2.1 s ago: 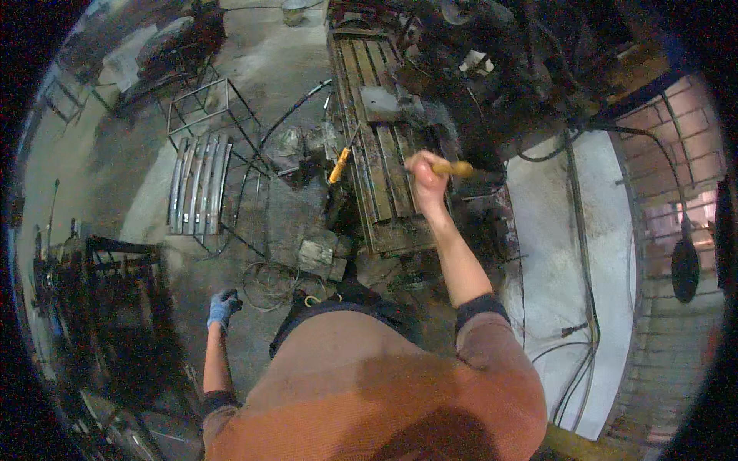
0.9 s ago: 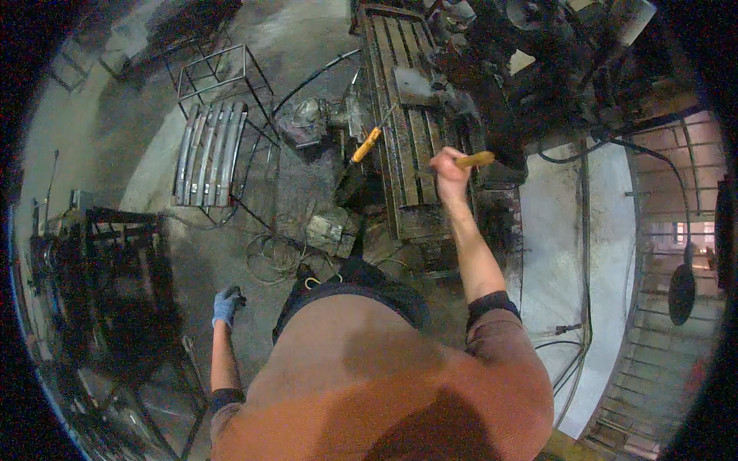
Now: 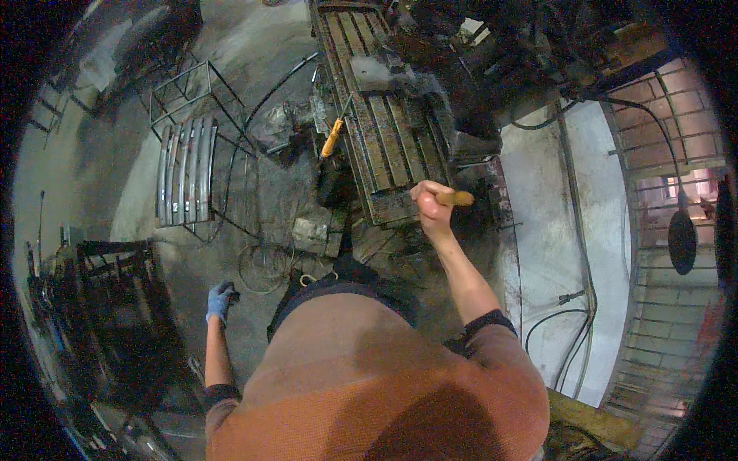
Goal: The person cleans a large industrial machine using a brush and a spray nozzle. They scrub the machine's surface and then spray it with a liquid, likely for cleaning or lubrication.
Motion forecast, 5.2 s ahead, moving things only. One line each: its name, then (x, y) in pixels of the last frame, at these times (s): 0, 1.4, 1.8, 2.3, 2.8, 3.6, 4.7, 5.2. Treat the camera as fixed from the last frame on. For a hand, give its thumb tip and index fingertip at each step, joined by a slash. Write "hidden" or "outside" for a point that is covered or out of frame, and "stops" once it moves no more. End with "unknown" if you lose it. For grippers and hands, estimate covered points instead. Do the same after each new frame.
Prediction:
long flat metal file with wooden handle: (436, 198) (393, 101) (407, 141) (400, 138) (433, 193) (497, 192) (470, 167) (465, 176)
left hand: (232, 289)/(233, 282) (271, 240)/(273, 232) (269, 253)/(271, 241) (254, 277)/(255, 269) (259, 270)/(260, 263) (267, 263)/(268, 256) (346, 274)/(341, 265) (331, 266)/(330, 253)
right hand: (417, 191)/(425, 201) (384, 97)/(385, 108) (399, 130)/(398, 143) (389, 132)/(394, 143) (424, 190)/(426, 199) (508, 182)/(507, 195) (460, 158)/(464, 168) (459, 161)/(462, 176)

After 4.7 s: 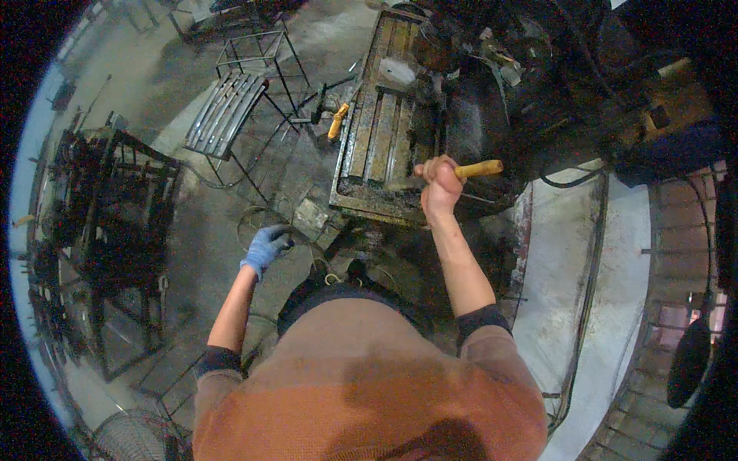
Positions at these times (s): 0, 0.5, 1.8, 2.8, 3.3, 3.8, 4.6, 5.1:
long flat metal file with wooden handle: (443, 175) (431, 180) (478, 179) (462, 180) (470, 196) (460, 203) (459, 205) (448, 202)
left hand: (289, 239)/(292, 230) (281, 225)/(287, 215) (371, 191)/(361, 186) (375, 193)/(366, 189) (386, 197)/(370, 194) (391, 203)/(371, 198) (387, 199)/(373, 197) (381, 197)/(375, 196)
right hand: (434, 161)/(436, 174) (427, 160)/(428, 179) (480, 165)/(478, 176) (454, 170)/(453, 180) (470, 182)/(471, 191) (471, 191)/(469, 205) (473, 191)/(469, 205) (457, 193)/(460, 204)

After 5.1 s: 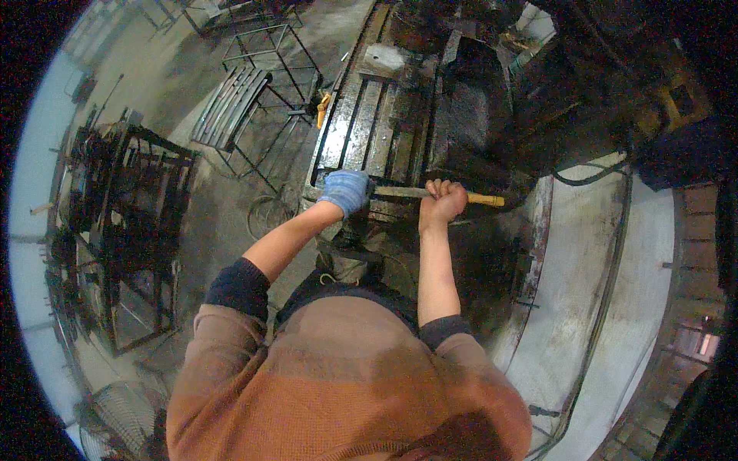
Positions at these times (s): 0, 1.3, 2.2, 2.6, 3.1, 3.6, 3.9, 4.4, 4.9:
long flat metal file with wooden handle: (438, 195) (251, 144) (152, 2) (192, 82) (206, 107) (295, 224) (404, 294) (457, 237) (470, 211)
left hand: (364, 189)/(359, 187) (209, 174)/(209, 177) (126, 46)/(127, 47) (145, 64)/(146, 58) (158, 78)/(163, 71) (206, 162)/(216, 156) (225, 174)/(237, 168) (245, 183)/(256, 179) (313, 184)/(322, 179)
right hand: (449, 185)/(453, 198) (261, 120)/(270, 138) outside (196, 66)/(197, 74) (216, 91)/(213, 105) (315, 220)/(309, 232) (424, 299)/(414, 312) (477, 230)/(467, 244) (476, 199)/(473, 214)

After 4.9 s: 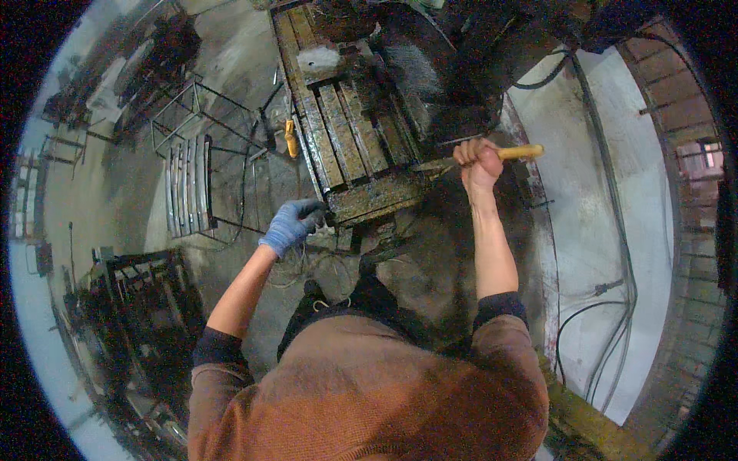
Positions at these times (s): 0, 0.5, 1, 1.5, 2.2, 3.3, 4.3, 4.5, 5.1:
long flat metal file with wooden handle: (475, 159) (429, 150) (445, 139) (431, 152) (439, 160) (427, 168) (315, 193) (213, 168) (276, 229)
left hand: (319, 214)/(324, 205) (307, 227)/(309, 217) (310, 231)/(312, 225) (315, 230)/(316, 222) (345, 203)/(335, 202) (356, 194)/(340, 199) (253, 240)/(252, 238) (159, 217)/(161, 216) (104, 202)/(103, 190)
right hand: (476, 146)/(479, 160) (438, 127)/(443, 144) (445, 118)/(451, 128) (439, 125)/(442, 140) (453, 137)/(455, 148) (440, 148)/(441, 161) (330, 160)/(338, 179) (216, 141)/(235, 150) (288, 208)/(291, 226)

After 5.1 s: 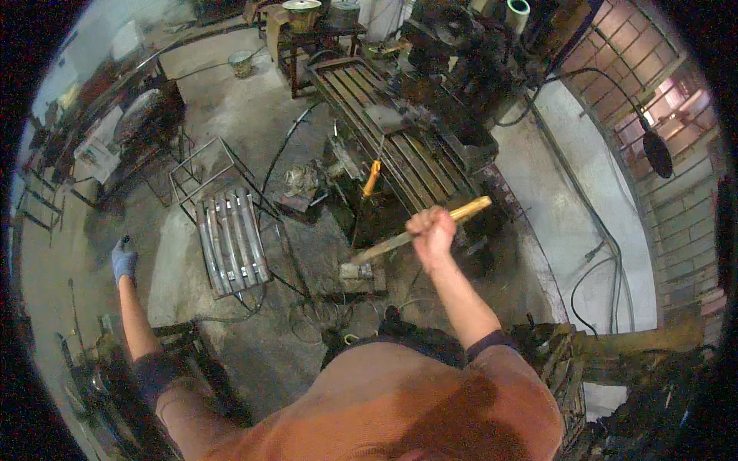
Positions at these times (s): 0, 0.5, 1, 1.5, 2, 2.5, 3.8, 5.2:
long flat metal file with wooden handle: (423, 229) (499, 210) (506, 264) (528, 404) (553, 441) (539, 426) hidden hidden
black metal scoop-shaped chip tray: (461, 129) (461, 129) (461, 129) (461, 129) (461, 129) (461, 129) (461, 129) (476, 180)
left hand: (131, 252)/(128, 239) (205, 330)/(201, 319) (260, 294)/(262, 292) (300, 284)/(301, 287) (306, 304)/(303, 306) (358, 306)/(358, 302) (287, 322)/(290, 320) (334, 338)/(335, 337)
right hand: (435, 210)/(438, 223) (516, 200)/(515, 208) (516, 257)/(515, 263) (545, 413)/(538, 415) (554, 451)/(554, 449) (546, 416)/(545, 414) (528, 223)/(514, 213) (498, 244)/(499, 249)

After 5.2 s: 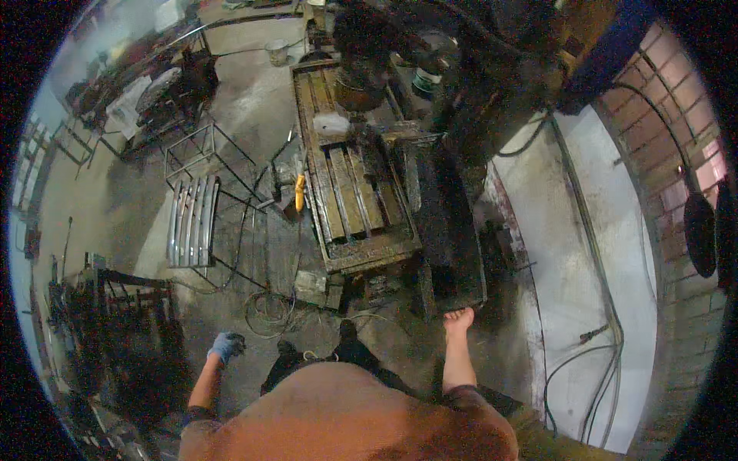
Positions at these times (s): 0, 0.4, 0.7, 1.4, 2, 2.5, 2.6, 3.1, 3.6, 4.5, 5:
black metal scoop-shaped chip tray: (443, 225) (477, 260) (471, 284) (412, 360) (339, 346) (274, 331) (258, 326) (177, 310) (160, 279) (157, 204) (147, 179)
left hand: (241, 344)/(244, 343) (248, 310)/(251, 305) (231, 339)/(234, 336) (205, 336)/(207, 331) (180, 387)/(182, 386) (170, 397)/(172, 395) (168, 397)/(170, 395) (144, 390)/(144, 386) (159, 405)/(160, 405) (128, 350)/(129, 349) (127, 290)/(130, 290)
right hand: (466, 307)/(465, 314) (528, 330)/(526, 329) (503, 309)/(501, 310) (440, 377)/(436, 382) (358, 368)/(358, 370) (249, 336)/(249, 335) (228, 328)/(229, 329) (143, 300)/(143, 301) (110, 250)/(111, 254) (127, 177)/(128, 177) (116, 148)/(116, 149)

